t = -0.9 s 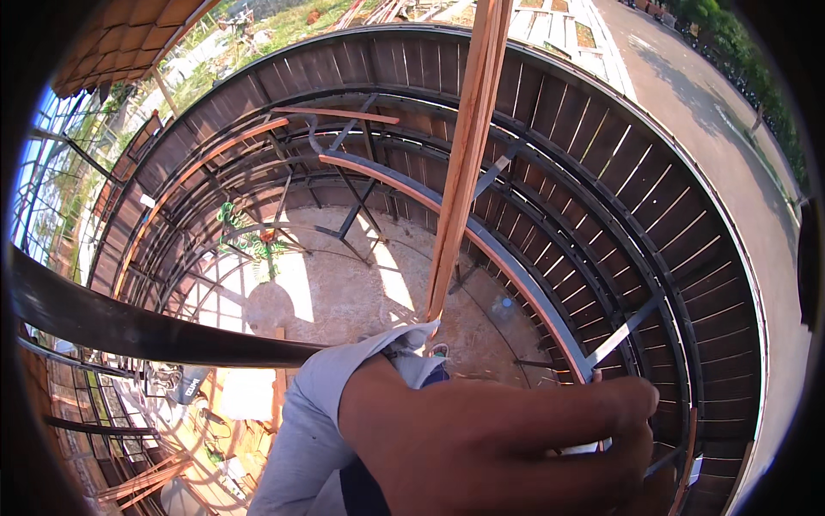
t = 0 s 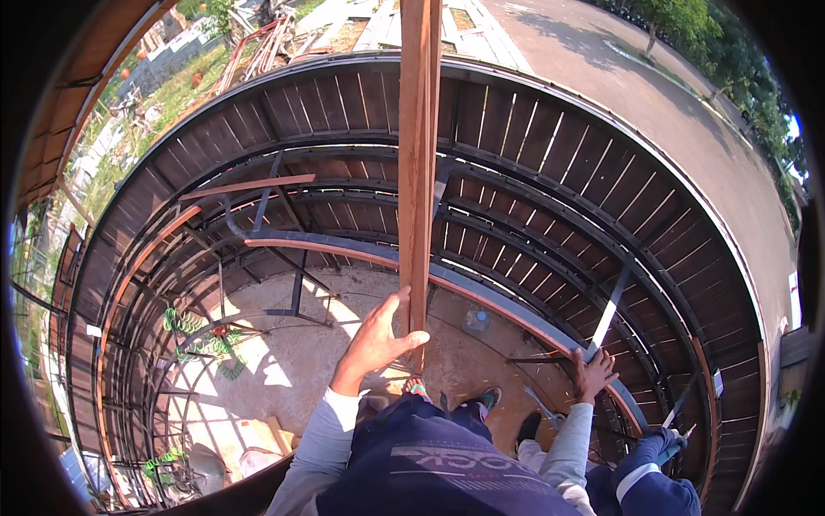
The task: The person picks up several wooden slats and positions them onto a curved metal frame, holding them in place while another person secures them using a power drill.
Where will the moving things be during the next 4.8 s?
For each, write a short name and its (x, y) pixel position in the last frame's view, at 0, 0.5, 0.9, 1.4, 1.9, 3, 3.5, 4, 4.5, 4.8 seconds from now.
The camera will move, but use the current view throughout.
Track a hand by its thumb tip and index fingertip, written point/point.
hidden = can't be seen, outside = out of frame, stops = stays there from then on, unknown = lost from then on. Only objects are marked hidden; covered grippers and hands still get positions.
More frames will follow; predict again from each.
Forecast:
bundle of wooden slats: (416, 206) (394, 173) (343, 166) (288, 171) (226, 181) (237, 170) (231, 178) stops
single long wooden slat: hidden hidden hidden hidden hidden hidden (215, 210) (187, 161) (179, 190) (233, 216)
left hand: (428, 339)/(405, 287) (425, 214)/(414, 207) (378, 199)/(369, 199) (347, 181)/(332, 186) (259, 186)/(248, 199) (255, 209)/(249, 212) (230, 222)/(230, 231) (195, 186)/(224, 187) (137, 194)/(179, 174) (125, 174)/(160, 156)
right hand: (577, 351)/(602, 350) (566, 351)/(596, 353) (570, 347)/(587, 355) (566, 347)/(583, 353) (578, 354)/(593, 360) (486, 286)/(504, 305) (483, 287)/(499, 304) (475, 282)/(491, 296) (470, 280)/(483, 279) (424, 312)/(448, 289)

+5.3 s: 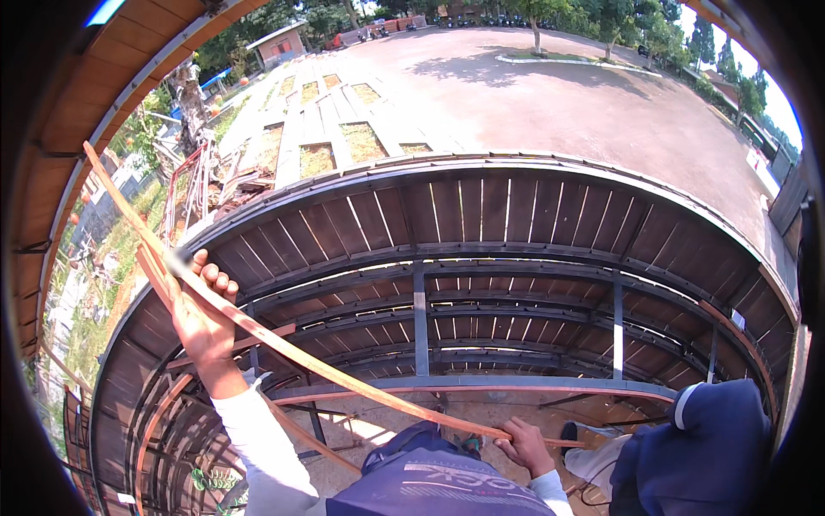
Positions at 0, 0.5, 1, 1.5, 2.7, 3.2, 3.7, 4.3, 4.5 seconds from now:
single long wooden slat: (316, 366) (347, 323) (328, 335) (417, 324) (530, 307) (535, 305) (535, 305) (539, 298) (523, 298)
left hand: (167, 272)/(202, 250) (231, 227)/(249, 223) (199, 271)/(208, 276) (243, 288)/(253, 293) (382, 284)/(394, 295) (389, 277)/(402, 288) (389, 277)/(402, 288) (421, 277)/(402, 282) (486, 311)/(468, 275)
right hand: (491, 443)/(499, 431) (481, 414)/(494, 409) (415, 364)/(423, 353) (483, 329)/(491, 322) (593, 310)/(599, 301) (597, 310)/(604, 302) (598, 309)/(604, 302) (601, 307)/(607, 299) (603, 310)/(611, 303)

